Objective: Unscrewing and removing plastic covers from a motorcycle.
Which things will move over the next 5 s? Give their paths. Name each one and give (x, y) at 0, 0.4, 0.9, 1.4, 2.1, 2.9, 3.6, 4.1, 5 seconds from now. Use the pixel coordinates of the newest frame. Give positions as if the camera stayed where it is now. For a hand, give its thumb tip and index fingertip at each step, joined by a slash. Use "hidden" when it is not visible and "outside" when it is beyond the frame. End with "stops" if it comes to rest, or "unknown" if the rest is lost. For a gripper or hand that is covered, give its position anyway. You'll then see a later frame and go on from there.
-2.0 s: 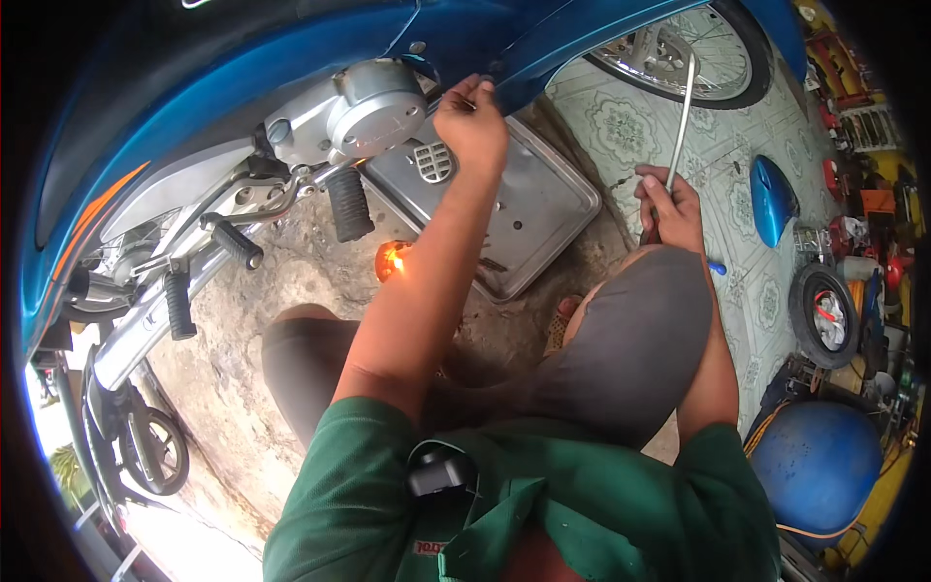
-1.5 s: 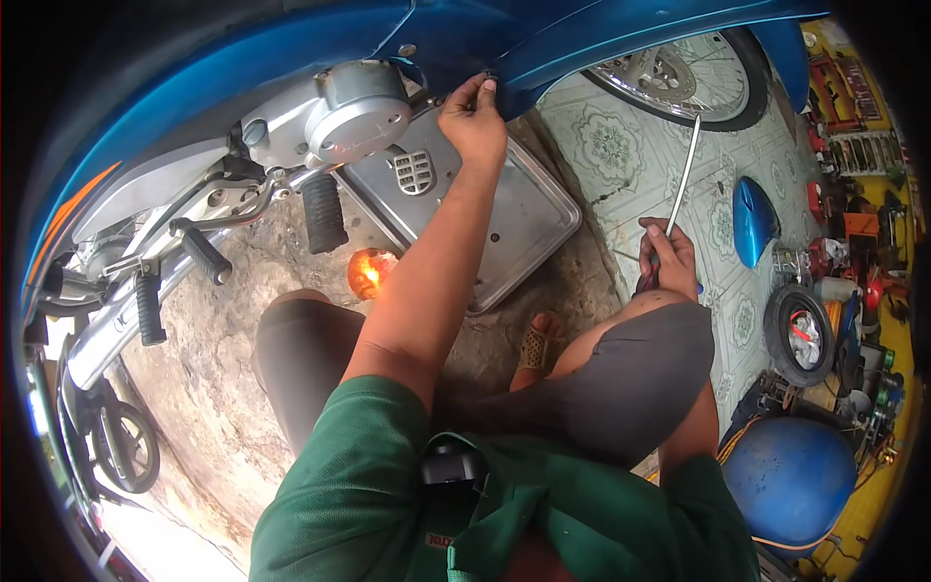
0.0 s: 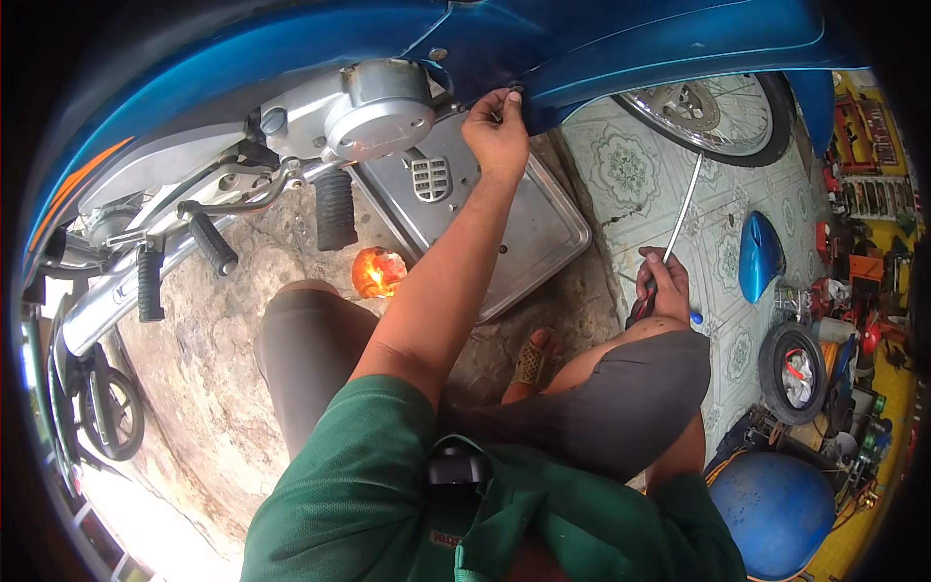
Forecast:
long screwdriver with red and black handle: (666, 255) (668, 258) (681, 252) (625, 210) (568, 219) (556, 210) (555, 197) (553, 202) (562, 206)
left hand: (516, 94)/(512, 92) (515, 88)/(514, 94) (494, 105)/(486, 98) (503, 88)/(517, 78) (508, 96)/(526, 97) (509, 95)/(524, 95) (494, 105)/(503, 111) (542, 126)/(554, 141) (555, 142)/(561, 150)
right hand: (650, 254)/(642, 253) (651, 257)/(643, 255) (672, 267)/(656, 248) (629, 227)/(617, 186) (568, 236)/(558, 224) (549, 223)/(557, 201) (552, 208)/(553, 191) (552, 203)/(545, 198) (596, 277)/(582, 277)

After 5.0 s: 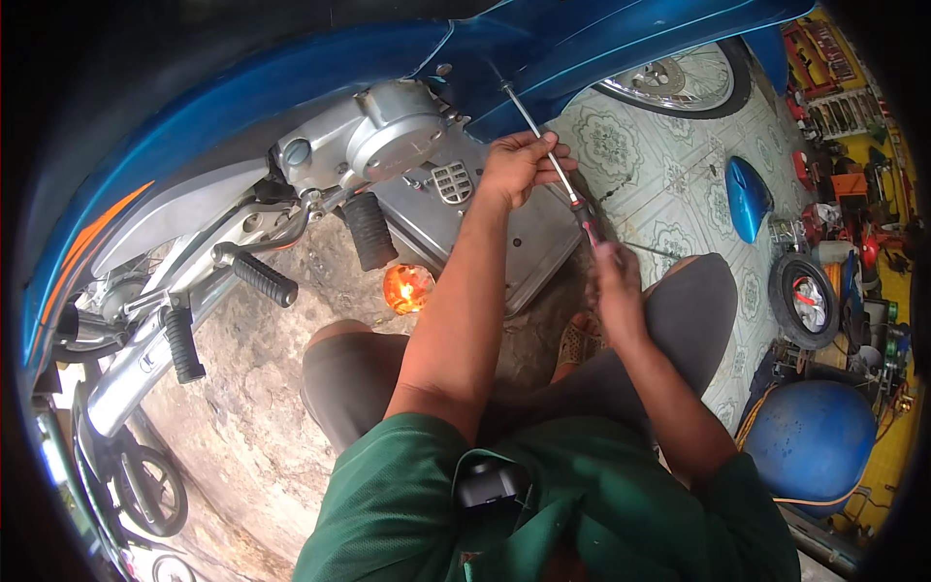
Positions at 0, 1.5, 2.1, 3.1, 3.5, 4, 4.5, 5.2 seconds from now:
left hand: (551, 132)/(556, 138) (538, 135)/(542, 142) (543, 129)/(542, 141) (514, 96)/(513, 113) (509, 97)/(512, 109) stops
right hand: (614, 246)/(599, 249) (582, 253)/(567, 264) (595, 247)/(585, 250) (597, 241)/(572, 251) (593, 246)/(581, 251) (596, 245)/(573, 256) (596, 250)/(572, 260) (589, 254)/(577, 254)

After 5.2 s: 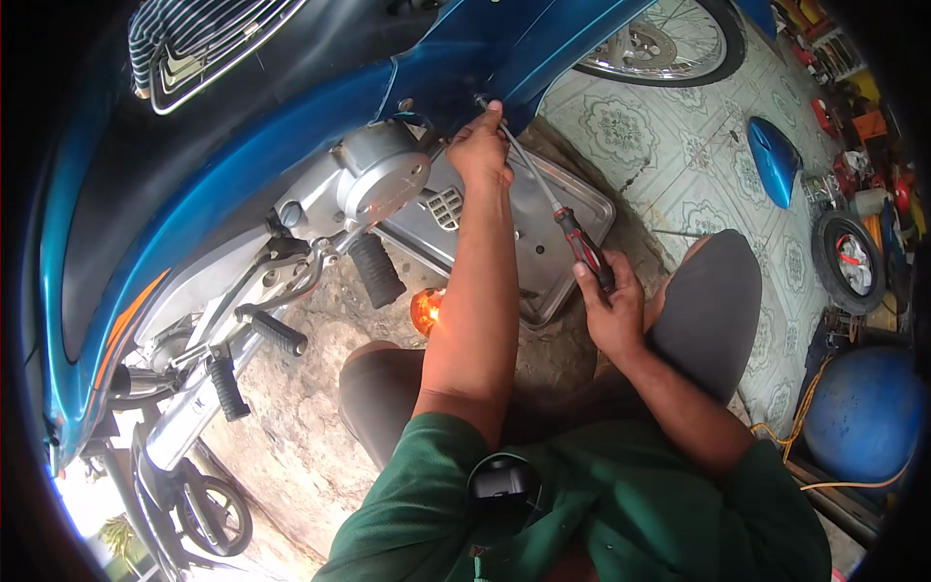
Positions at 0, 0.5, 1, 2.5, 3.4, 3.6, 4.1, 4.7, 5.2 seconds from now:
long screwdriver with red and black handle: (551, 201) (550, 199) (551, 201) (554, 221) (521, 199) (526, 196) (524, 210) (497, 230) (499, 229)
left hand: (492, 103)/(496, 114) (496, 108)/(502, 122) (496, 105)/(498, 119) (494, 119)/(498, 125) (430, 113)/(429, 102) (426, 113)/(435, 99) (429, 118)/(436, 100) (414, 131)/(409, 116) (416, 132)/(410, 118)
right hand: (593, 261)/(587, 259) (589, 251)/(576, 251) (585, 244)/(580, 243) (559, 290)/(577, 292) (560, 280)/(569, 243) (565, 271)/(577, 232) (559, 272)/(554, 254) (537, 315)/(544, 267) (544, 311)/(548, 263)

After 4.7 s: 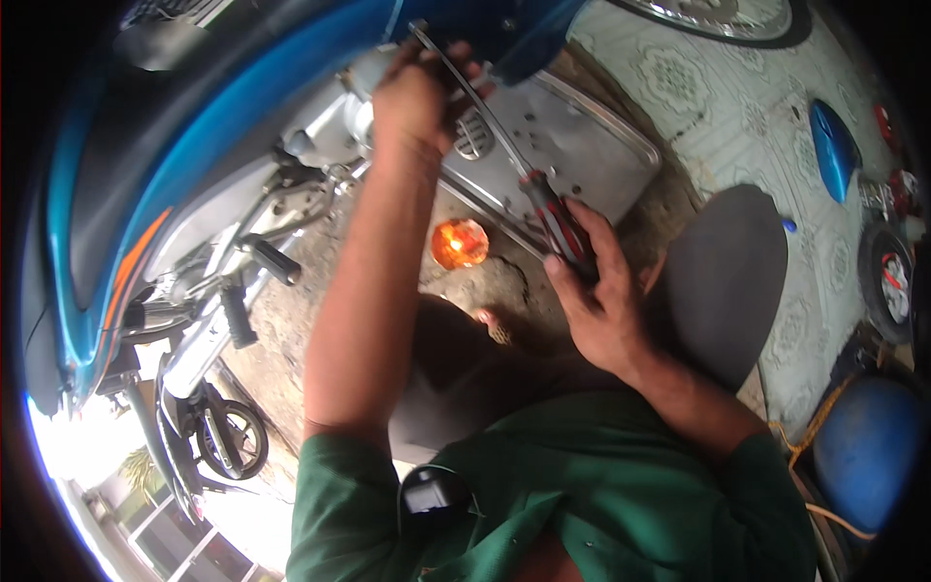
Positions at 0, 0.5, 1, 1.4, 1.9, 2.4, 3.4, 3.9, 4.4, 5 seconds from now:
long screwdriver with red and black handle: (519, 160) (521, 159) (536, 152) (538, 147) (550, 137) (547, 139) (553, 128) (552, 133) (542, 133) (543, 151)
small silver screw: (417, 26) (418, 31) (432, 26) (436, 26) (441, 22) (443, 22) (463, 20) (466, 19) (455, 20) (423, 25)
left hand: (434, 53)/(431, 38) (435, 53)/(431, 40) (455, 50)/(460, 44) (461, 53)/(470, 50) (472, 44)/(496, 63) (455, 46)/(501, 53) (474, 53)/(527, 56) (466, 46)/(514, 57) (457, 42)/(494, 54) (440, 47)/(473, 53)
right hand: (554, 259)/(568, 206) (563, 255)/(575, 203) (604, 220)/(561, 211) (600, 210)/(549, 203) (584, 224)/(597, 177) (586, 217)/(576, 198) (571, 160)/(564, 180) (561, 158)/(554, 169) (544, 151)/(546, 158) (593, 287)/(628, 235)

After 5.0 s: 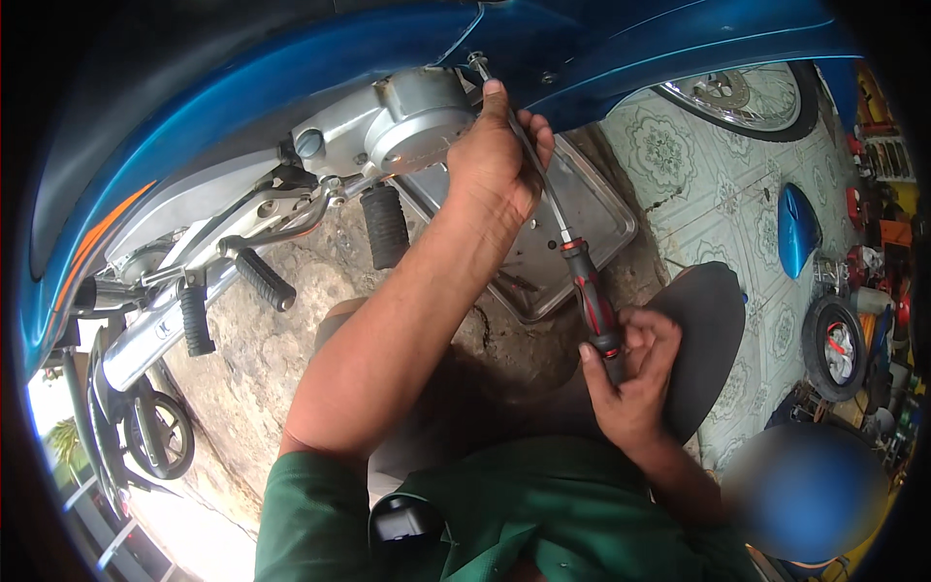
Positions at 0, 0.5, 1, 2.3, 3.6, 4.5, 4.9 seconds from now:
long screwdriver with red and black handle: (560, 220) (560, 211) (563, 213) (557, 207) (686, 218) (557, 209) (559, 208)
left hand: (483, 87)/(513, 103) (547, 169)/(564, 186) (566, 156)/(582, 187) (558, 149)/(562, 171) (477, 89)/(473, 100) (498, 91)/(497, 84) (510, 92)/(507, 84)
right hand: (580, 352)/(619, 309) (629, 309)/(577, 304) (627, 315)/(588, 302) (607, 310)/(571, 308) (726, 311)/(739, 277) (590, 309)/(595, 263) (617, 288)/(571, 278)

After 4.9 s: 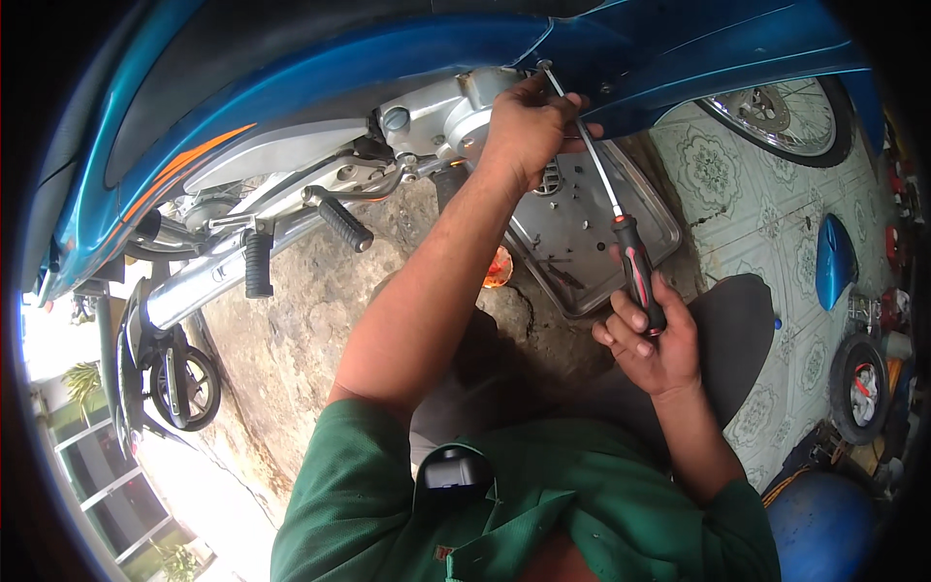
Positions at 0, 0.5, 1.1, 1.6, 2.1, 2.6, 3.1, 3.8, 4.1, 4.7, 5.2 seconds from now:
long screwdriver with red and black handle: (611, 198) (620, 192) (589, 197) (547, 158) (520, 159) (539, 172) (572, 176) (615, 204) (605, 196) (614, 190) (602, 207)
small silver screw: (544, 65) hidden hidden (602, 101) hidden hidden hidden hidden hidden hidden (549, 70)
left hand: (574, 94)/(571, 88) (597, 93)/(602, 107) (558, 90)/(585, 96) (524, 63)/(558, 78) (488, 58)/(518, 75) (539, 78)/(561, 93) (535, 55)/(565, 65) (577, 67)/(594, 85) (547, 62)/(571, 73) (548, 63)/(567, 71) (532, 76)/(569, 73)
right hand: (657, 273)/(617, 261) (634, 271)/(651, 246) (606, 235)/(593, 237) (579, 178)/(572, 204) (580, 188)/(573, 206) (547, 162)/(546, 187) (592, 193)/(567, 215) (640, 198)/(614, 230) (587, 169)/(575, 203) (602, 158)/(587, 177) (603, 198)/(599, 211)

